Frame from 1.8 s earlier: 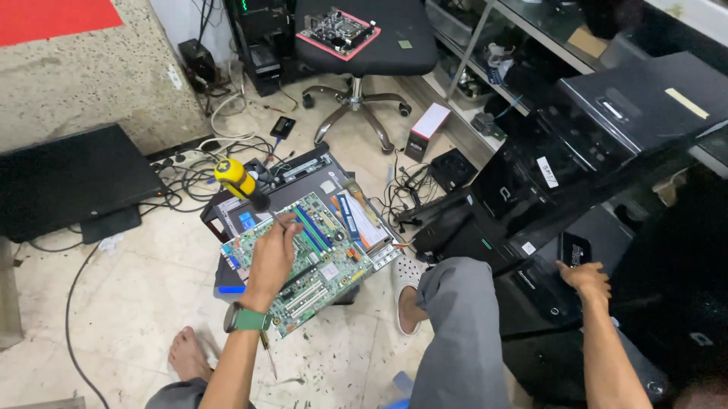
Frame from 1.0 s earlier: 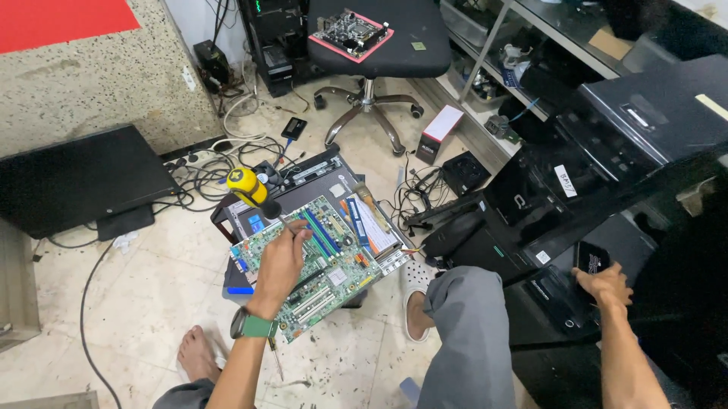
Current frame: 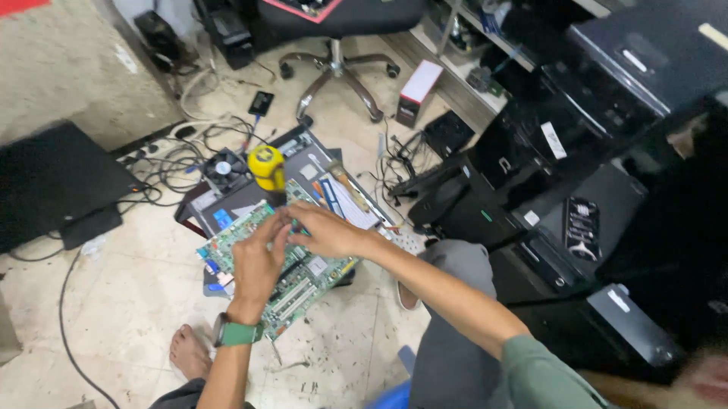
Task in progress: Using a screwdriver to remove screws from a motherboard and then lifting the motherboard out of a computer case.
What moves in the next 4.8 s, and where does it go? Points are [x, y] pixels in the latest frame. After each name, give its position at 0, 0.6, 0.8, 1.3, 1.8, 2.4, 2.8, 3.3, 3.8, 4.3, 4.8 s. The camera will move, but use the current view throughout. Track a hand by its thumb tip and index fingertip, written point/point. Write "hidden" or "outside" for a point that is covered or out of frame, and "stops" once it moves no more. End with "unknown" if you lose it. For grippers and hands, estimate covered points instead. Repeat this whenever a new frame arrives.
yellow and black long screwdriver: [273, 186] [223, 188] [218, 194] [225, 200] [242, 194] [221, 200] [222, 203] [227, 201] [231, 206] [225, 208] [218, 214]
left hand: [290, 225]/[286, 213] [274, 215]/[273, 218] [267, 217]/[274, 217] [270, 217]/[274, 213] [273, 214]/[275, 210] [266, 214]/[266, 200] [266, 215]/[264, 197] [268, 213]/[265, 197] [275, 214]/[269, 197] [270, 220]/[268, 199] [267, 217]/[267, 201]
right hand: [286, 241]/[279, 222] [279, 236]/[271, 231] [286, 235]/[271, 232] [276, 238]/[271, 230] [276, 237]/[282, 240] [271, 243]/[269, 236] [267, 243]/[259, 233] [266, 242]/[269, 231] [268, 243]/[277, 234] [283, 231]/[272, 239] [275, 242]/[264, 233]

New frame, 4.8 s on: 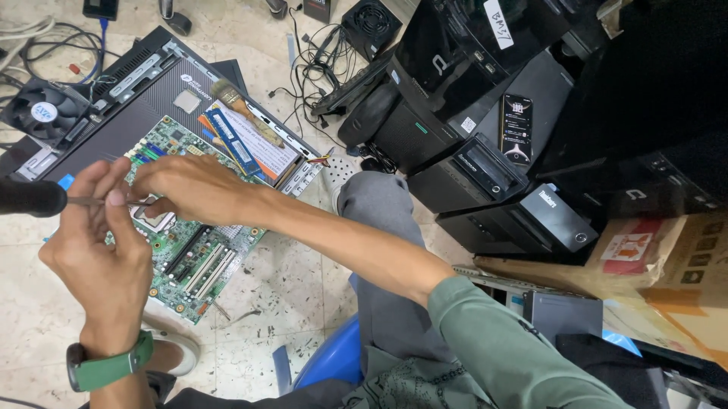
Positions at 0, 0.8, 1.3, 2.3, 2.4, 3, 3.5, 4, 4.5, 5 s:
yellow and black long screwdriver: [25, 197] outside [10, 199] [47, 141] [33, 89] outside outside outside [153, 160] outside
green motherboard: [179, 226] [179, 226] [179, 226] [179, 226] [179, 226] [177, 206] stops
left hand: [110, 190]/[101, 165] [42, 236]/[52, 226] [57, 245]/[42, 229] outside [31, 245]/outside [115, 242]/[99, 250] [121, 226]/[94, 244] [132, 244]/[114, 228] [241, 284]/[243, 273] [128, 290]/[137, 274]
right hand: [154, 211]/[133, 202] [131, 255]/[120, 257] [114, 242]/[100, 260] [104, 228]/[81, 234] [117, 194]/[90, 192] [242, 78]/[221, 69] [268, 72]/[248, 66] [275, 53]/[242, 44] [167, 240]/[158, 238] outside

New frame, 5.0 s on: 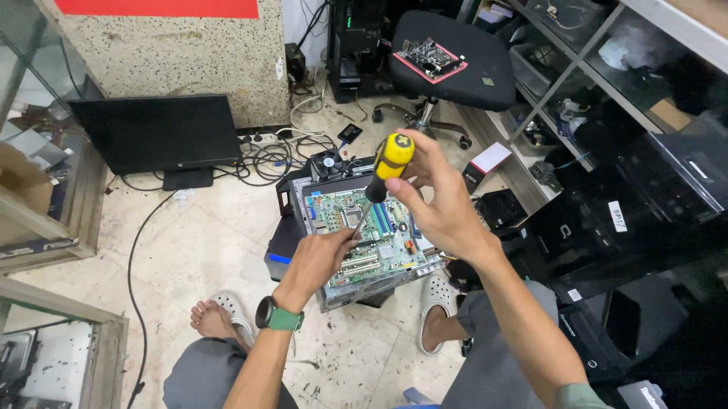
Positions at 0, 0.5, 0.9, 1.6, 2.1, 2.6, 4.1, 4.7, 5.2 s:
yellow and black long screwdriver: [382, 177] [371, 197] [371, 197] [311, 189] [351, 198] [339, 202] [324, 186] [319, 187] [331, 188]
left hand: [352, 241]/[357, 238] [342, 242]/[346, 235] [344, 247]/[341, 242] [321, 248]/[307, 256] [349, 253]/[347, 250] [331, 244]/[324, 243] [321, 222]/[323, 209] [321, 216]/[316, 215] [325, 221]/[324, 213]
right hand: [388, 177]/[398, 127] [369, 209]/[367, 148] [358, 212]/[359, 154] [315, 202]/[331, 169] [352, 201]/[342, 168] [343, 204]/[329, 178] [341, 240]/[330, 216] [327, 237]/[327, 230] [337, 234]/[338, 234]

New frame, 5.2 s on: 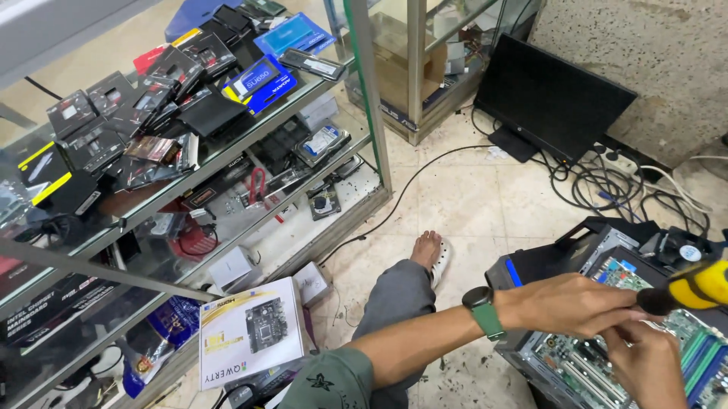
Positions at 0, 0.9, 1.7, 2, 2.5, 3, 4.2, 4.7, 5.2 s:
yellow and black long screwdriver: [677, 294] [658, 280] [612, 298] [619, 302] [592, 254] outside outside outside outside
left hand: [633, 321]/[640, 311] [643, 336]/[658, 316] [667, 349]/[676, 348] [650, 355]/[685, 343] [663, 348]/[678, 339] [659, 361]/[672, 363] [615, 343]/[615, 334] [617, 346]/[618, 334] [587, 334]/[593, 329]
right hand: [609, 329]/[608, 330] [594, 334]/[588, 333] [588, 339]/[591, 337] [584, 341]/[590, 331] [626, 365]/[607, 354] outside outside outside outside

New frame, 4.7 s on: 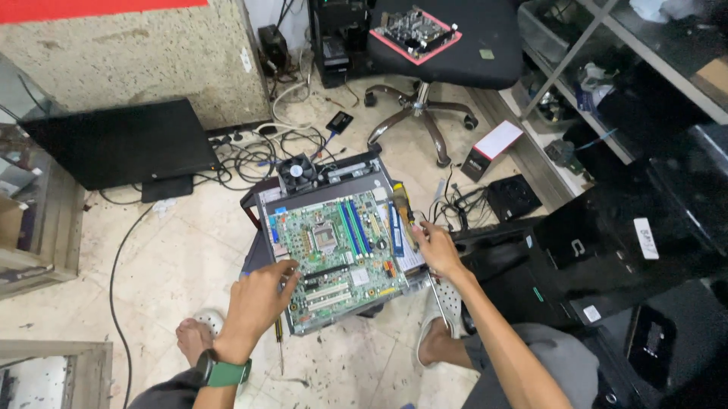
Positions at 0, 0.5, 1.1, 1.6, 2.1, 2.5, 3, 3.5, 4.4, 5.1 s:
blue RAM stick: [396, 229] [396, 229] [394, 220] [401, 217] [344, 334] [327, 385] [314, 404] outside [317, 404] [322, 390]
wooden-handled paintbrush: [408, 225] [418, 201] [404, 221] [418, 208] [373, 330] [369, 399] [371, 407] outside outside [376, 403]
left hand: [297, 276]/[296, 265] [285, 287]/[288, 277] [284, 286]/[283, 275] [281, 288]/[284, 278] [305, 345]/[340, 349] [297, 391]/[355, 388] outside/[317, 389] outside/[334, 383] outside/[335, 378] [292, 401]/[342, 381]
right hand: [414, 228]/[421, 223] [414, 226]/[416, 224] [390, 240]/[403, 231] [412, 237]/[418, 232] [361, 349]/[367, 342] [357, 408]/[369, 401] outside/[370, 393] outside [389, 400]/[382, 387] [403, 389]/[393, 385]

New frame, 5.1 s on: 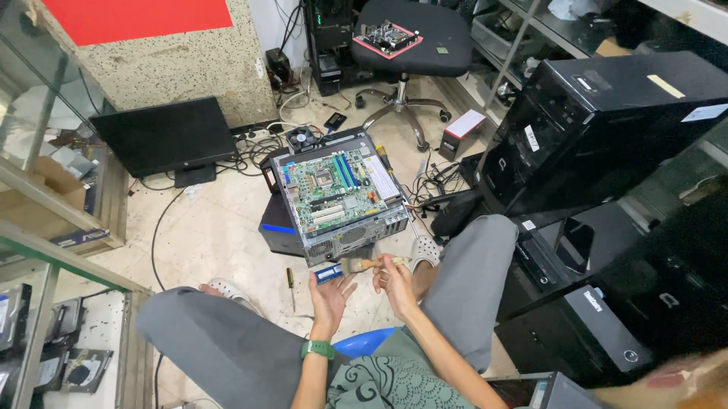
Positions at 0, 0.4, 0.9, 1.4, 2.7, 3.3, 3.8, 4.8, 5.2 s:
blue RAM stick: [329, 273] [339, 277] [342, 276] [346, 278] [346, 279] [343, 276] [340, 278] [347, 277] [347, 277]
wooden-handled paintbrush: [366, 265] [375, 270] [379, 269] [375, 274] [371, 276] [383, 270] [377, 274] [375, 276] [372, 279]
left hand: [307, 273]/[343, 266] [320, 271]/[359, 265] [318, 271]/[356, 267] [331, 271]/[361, 275] [334, 274]/[361, 274] [324, 273]/[356, 266] [323, 273]/[356, 266] [333, 272]/[358, 270] [333, 273]/[360, 270]
right hand: [385, 256]/[379, 257] [366, 266]/[364, 264] [371, 266]/[371, 259] [362, 274]/[363, 264] [357, 280]/[352, 271] [372, 268]/[369, 272] [364, 274]/[359, 270] [363, 275]/[356, 275] [361, 280]/[358, 272]

